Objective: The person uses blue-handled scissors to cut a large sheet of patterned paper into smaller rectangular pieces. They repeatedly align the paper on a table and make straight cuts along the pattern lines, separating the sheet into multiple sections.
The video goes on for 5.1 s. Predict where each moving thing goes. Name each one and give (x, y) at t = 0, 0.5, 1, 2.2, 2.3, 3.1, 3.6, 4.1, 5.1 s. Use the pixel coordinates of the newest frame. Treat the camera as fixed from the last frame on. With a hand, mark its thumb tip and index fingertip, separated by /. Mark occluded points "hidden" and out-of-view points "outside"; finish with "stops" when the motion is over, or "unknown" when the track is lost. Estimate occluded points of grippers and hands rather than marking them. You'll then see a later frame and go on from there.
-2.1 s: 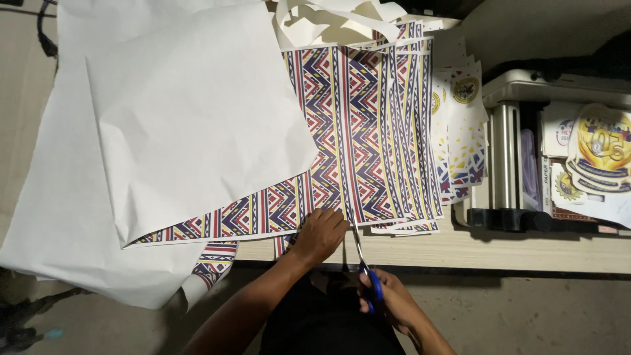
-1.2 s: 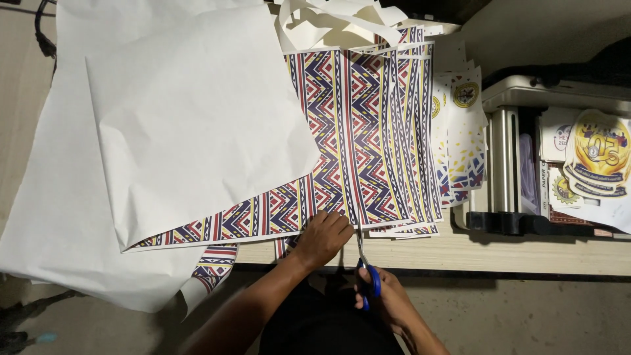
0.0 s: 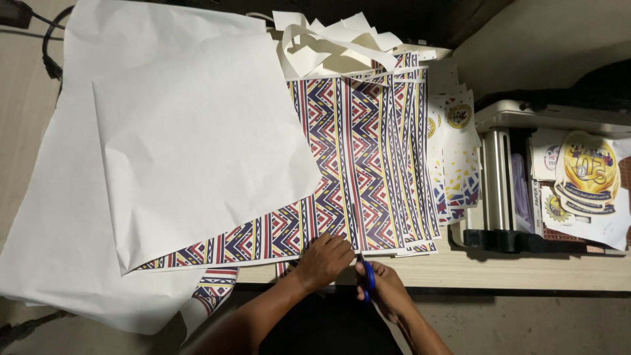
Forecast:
blue-handled scissors: (364, 263) (364, 253) (361, 232) (359, 196) (359, 194) (362, 161) (362, 149) (359, 146) (358, 157)
large patterned paper sheet: (246, 170) (248, 172) (247, 174) (249, 172) (249, 172) (254, 170) (253, 168) (255, 168) (245, 150)
left hand: (349, 257)/(348, 255) (349, 261)/(349, 256) (358, 264)/(348, 260) (350, 265)/(348, 261) (350, 265)/(348, 262) (352, 272)/(350, 269) (353, 271)/(349, 270) (354, 246)/(354, 235) (340, 83)/(353, 84)
right hand: (357, 265)/(359, 273) (356, 253)/(356, 257) (355, 235)/(352, 238) (348, 200)/(350, 207) (350, 198)/(351, 205) (353, 164)/(350, 171) (352, 152)/(352, 163) (351, 153)/(351, 156) (350, 165)/(351, 167)

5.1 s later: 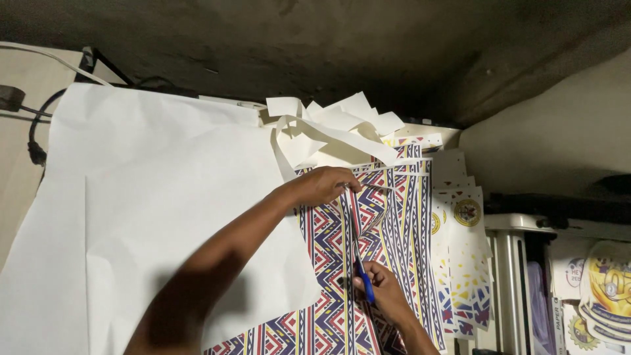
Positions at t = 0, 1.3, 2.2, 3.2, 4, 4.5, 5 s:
blue-handled scissors: (362, 268) (360, 262) (360, 309) (388, 286) (401, 287) (413, 303) outside
large patterned paper sheet: (237, 258) (231, 261) (233, 273) (226, 276) (146, 251) (159, 263) (179, 263)
left hand: (345, 192)/(359, 193) (340, 199)/(365, 195) (262, 336)/(255, 300) outside outside outside (337, 348)/(340, 345)
right hand: (353, 279)/(354, 277) (349, 268)/(353, 266) (359, 330)/(373, 321) (376, 295)/(386, 286) (388, 297)/(393, 288) (398, 310)/(402, 308) outside

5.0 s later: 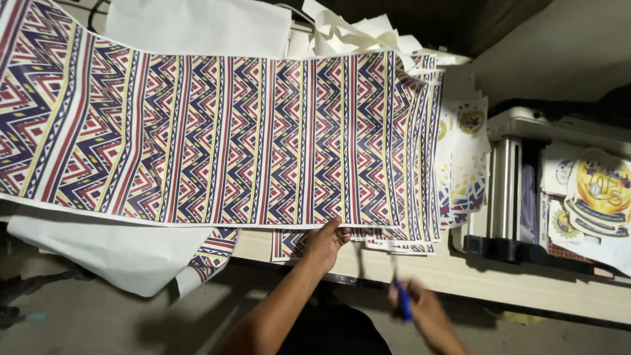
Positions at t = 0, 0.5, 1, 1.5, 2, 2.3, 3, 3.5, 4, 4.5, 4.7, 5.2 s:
blue-handled scissors: (399, 287) (357, 279) (358, 276) (358, 272) (359, 264) (361, 250) (361, 231) (362, 221) (362, 208) (364, 197) (366, 186) (367, 174)
large patterned paper sheet: (207, 138) (207, 144) (207, 143) (208, 145) (208, 147) (210, 147) (209, 149) (209, 151) (207, 149) (205, 148) (205, 149) (201, 152)
left hand: (338, 219)/(341, 221) (343, 226)/(345, 228) (346, 227)/(346, 229) (341, 230)/(340, 233) (342, 233)/(341, 237) (343, 237)/(342, 239) (343, 240)/(343, 242) (344, 243)/(344, 247) (344, 246)/(342, 250) (343, 249)/(342, 253) (344, 250)/(343, 253) (343, 254)/(342, 260)
right hand: (396, 289)/(392, 292) (350, 280)/(348, 288) (350, 276)/(351, 285) (350, 272)/(351, 281) (350, 263)/(350, 271) (353, 249)/(351, 259) (355, 232)/(351, 240) (354, 221)/(350, 227) (354, 208)/(353, 216) (354, 200)/(353, 208) (354, 186)/(351, 196) (358, 176)/(356, 182)

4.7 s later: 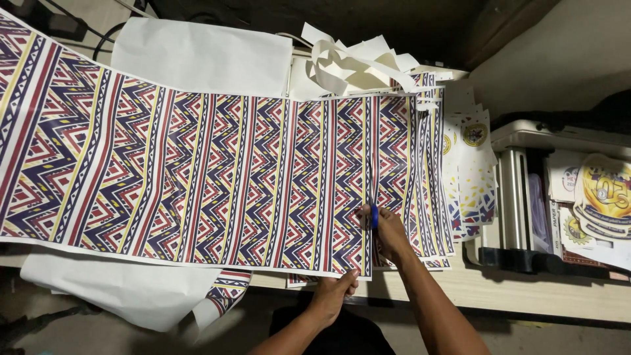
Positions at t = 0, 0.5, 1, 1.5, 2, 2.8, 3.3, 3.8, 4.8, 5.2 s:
blue-handled scissors: (375, 205) (375, 194) (374, 195) (370, 203) (374, 203) (377, 181) (376, 170) (380, 166) (404, 152) (415, 258)
large patterned paper sheet: (213, 177) (210, 180) (205, 176) (220, 163) (227, 168) (228, 166) (227, 167) (219, 162) (205, 166) (200, 171)
left hand: (357, 272)/(356, 275) (357, 276)/(355, 281) (364, 299)/(370, 289) (369, 103)/(367, 81) (365, 115)/(359, 117) (366, 117)/(355, 119) (364, 117)/(354, 118) (365, 108)/(364, 109) (325, 243)/(335, 256) (332, 241)/(340, 245)
right hand: (364, 207)/(360, 216) (367, 196)/(364, 202) (365, 200)/(366, 203) (361, 209)/(365, 211) (363, 203)/(367, 204) (365, 179)/(369, 183) (365, 169)/(369, 169) (368, 166)/(372, 169) (394, 156)/(394, 159) (409, 266)/(410, 267)

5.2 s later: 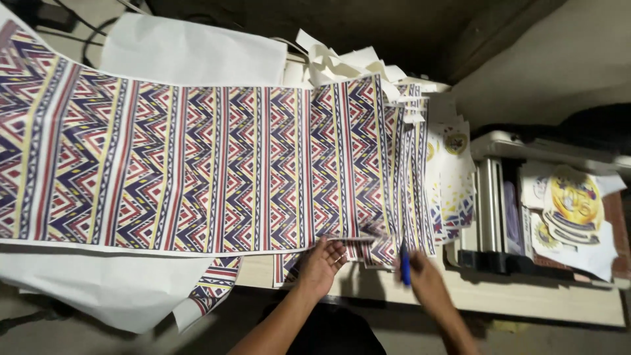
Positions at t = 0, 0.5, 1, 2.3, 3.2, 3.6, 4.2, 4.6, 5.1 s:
blue-handled scissors: (404, 254) (365, 303) (362, 293) (358, 283) (358, 270) (360, 255) (360, 240) (360, 234) (360, 222)
large patterned paper sheet: (192, 166) (205, 166) (204, 164) (209, 171) (207, 173) (204, 177) stops
left hand: (324, 237)/(331, 242) (340, 244)/(343, 243) (341, 245)/(342, 244) (340, 258)/(342, 260) (339, 262)/(339, 265) (340, 267)/(339, 267) (340, 272)/(338, 271) (339, 271)/(335, 267) (339, 274)/(337, 275)
right hand: (399, 261)/(399, 263) (357, 307)/(356, 317) (354, 292)/(354, 300) (351, 281)/(348, 293) (349, 273)/(349, 282) (353, 257)/(347, 264) (352, 243)/(349, 248) (350, 235)/(349, 241) (351, 224)/(349, 230)

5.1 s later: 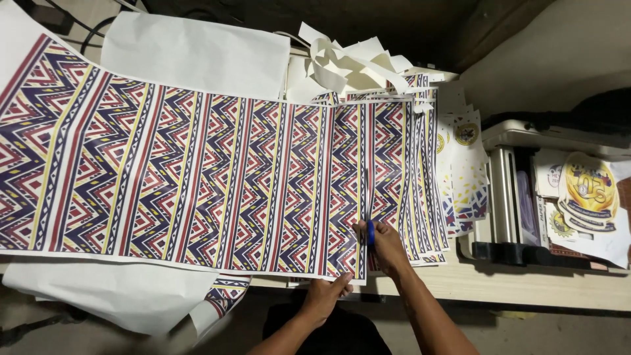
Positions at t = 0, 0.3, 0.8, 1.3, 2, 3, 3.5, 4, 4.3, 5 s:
blue-handled scissors: (370, 221) (371, 205) (375, 191) (373, 194) (371, 199) (372, 190) (372, 181) (372, 174) (373, 168) (371, 175)
large patterned paper sheet: (205, 179) (201, 180) (198, 181) (188, 180) (211, 171) (212, 176) (212, 174) (213, 174) (212, 174) (204, 175)
left hand: (350, 274)/(348, 276) (351, 276)/(350, 282) (352, 283)/(350, 283) (357, 309)/(362, 309) (368, 113)/(365, 92) (362, 106)/(356, 110) (362, 108)/(358, 112) (363, 110)/(355, 114) (364, 112)/(350, 117) (360, 105)/(352, 109)
right hand: (361, 224)/(359, 229) (362, 207)/(360, 215) (367, 194)/(364, 201) (365, 199)/(365, 203) (362, 202)/(365, 204) (363, 191)/(367, 197) (361, 182)/(366, 185) (361, 177)/(365, 179) (361, 171)/(365, 174) (360, 179)/(363, 174)

